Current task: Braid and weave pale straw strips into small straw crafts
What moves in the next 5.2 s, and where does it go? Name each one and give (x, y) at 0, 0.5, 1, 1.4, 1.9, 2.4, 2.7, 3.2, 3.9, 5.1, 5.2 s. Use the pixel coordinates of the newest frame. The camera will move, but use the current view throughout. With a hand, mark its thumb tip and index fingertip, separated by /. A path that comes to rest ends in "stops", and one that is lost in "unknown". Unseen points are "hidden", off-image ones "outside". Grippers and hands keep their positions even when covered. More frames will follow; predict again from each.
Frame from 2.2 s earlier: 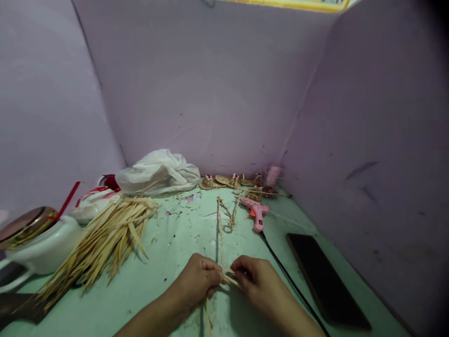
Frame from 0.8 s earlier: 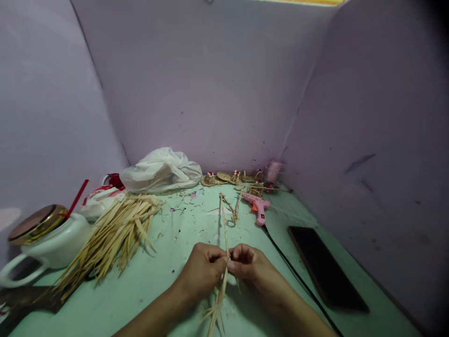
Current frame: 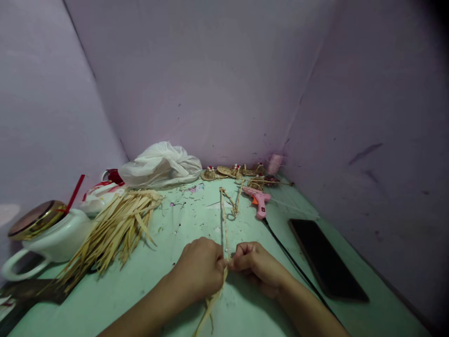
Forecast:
left hand: (224, 263)/(220, 273) (233, 304)/(235, 281) (233, 265)/(235, 275) (229, 277)/(237, 284) (237, 270)/(237, 273) (231, 268)/(234, 277) (233, 267)/(235, 279) (236, 266)/(236, 277) (231, 270)/(227, 277) (240, 268)/(228, 274) (237, 270)/(228, 274)
right hand: (231, 267)/(240, 261) (231, 267)/(238, 263) (232, 269)/(233, 265) (237, 272)/(236, 267) (241, 267)/(239, 259) (241, 273)/(239, 277) (243, 282)/(237, 289) (233, 263)/(237, 269) (236, 268)/(240, 268) (232, 268)/(236, 266) (232, 267)/(236, 267)

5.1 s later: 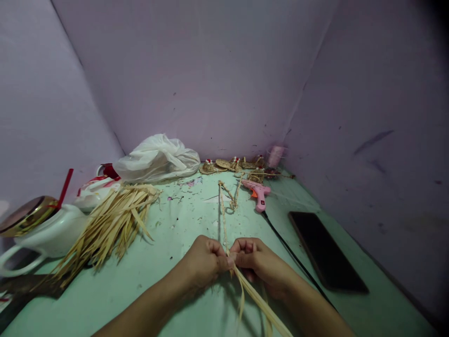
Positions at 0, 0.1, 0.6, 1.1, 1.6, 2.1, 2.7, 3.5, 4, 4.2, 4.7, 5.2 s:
left hand: (237, 262)/(225, 267) (235, 264)/(225, 268) (233, 269)/(226, 269) (226, 265)/(230, 246) (234, 261)/(225, 268) (225, 266)/(221, 273) (230, 264)/(229, 266) (227, 267)/(224, 272) (146, 196)/(148, 198) (131, 200)/(129, 204) (128, 218)/(119, 222) (96, 227)/(82, 236)
right hand: (230, 262)/(233, 259) (229, 261)/(233, 260) (229, 263)/(234, 258) (225, 260)/(232, 256) (229, 265)/(231, 257) (236, 266)/(234, 272) (237, 272)/(240, 285) (235, 265)/(233, 269) (223, 260)/(230, 271) stops

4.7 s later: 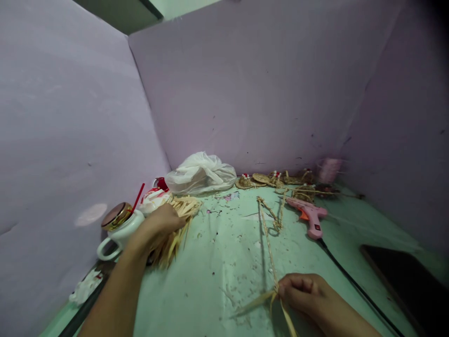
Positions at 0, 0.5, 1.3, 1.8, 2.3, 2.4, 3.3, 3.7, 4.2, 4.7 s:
pale straw strip: hidden (156, 228) (218, 296) (256, 314) (266, 323) (264, 322) (275, 329) (288, 333) (295, 334) outside
left hand: (178, 225)/(173, 228) (161, 231)/(152, 237) (254, 275)/(248, 284) (270, 278)/(272, 307) (282, 290)/(270, 303) (284, 295)/(270, 305) (271, 297)/(262, 300) (293, 295)/(269, 300) (298, 296)/(277, 305) (287, 294)/(275, 304)

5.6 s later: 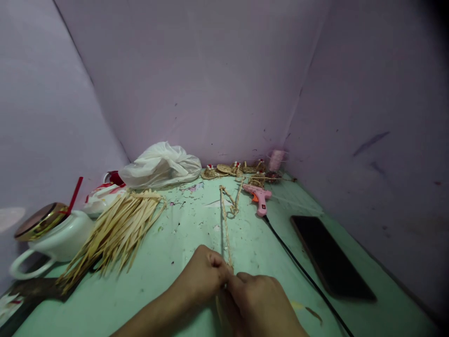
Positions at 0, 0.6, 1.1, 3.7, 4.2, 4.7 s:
pale straw strip: (250, 310) (249, 318) (240, 302) (258, 305) (257, 309) (273, 314)
left hand: (226, 275)/(228, 284) (229, 275)/(221, 275) (227, 273)/(220, 278) (243, 279)/(229, 292) stops
right hand: (233, 307)/(225, 297) (218, 281)/(220, 271) (234, 257)/(231, 252) unknown

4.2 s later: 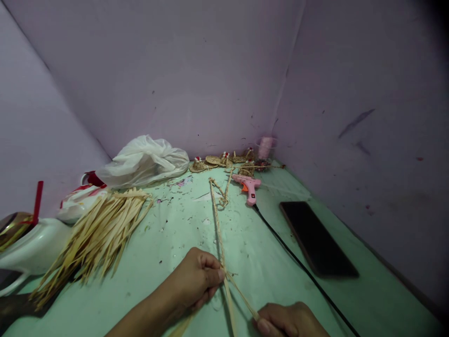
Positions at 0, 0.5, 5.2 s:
braided straw cord: (220, 234) (219, 235) (146, 209)
pale straw strip: (246, 301) (261, 305) hidden
left hand: (232, 272)/(218, 283) (230, 272)/(216, 286) (78, 241)/(77, 256)

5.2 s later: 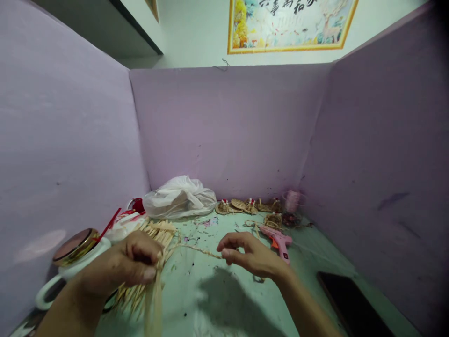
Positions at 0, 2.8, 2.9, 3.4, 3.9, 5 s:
braided straw cord: (198, 250) (244, 249) (244, 247) (244, 245) (247, 242) (244, 259)
left hand: (159, 269)/(148, 283) (238, 244)/(240, 250) (238, 241)/(240, 245) (238, 237)/(239, 241) (239, 235)/(238, 237) (236, 236)/(238, 222)
right hand: (223, 248)/(219, 256) (240, 228)/(239, 232) (239, 224)/(237, 227) (240, 224)/(237, 225) (240, 224)/(236, 227) (239, 232)/(233, 232)

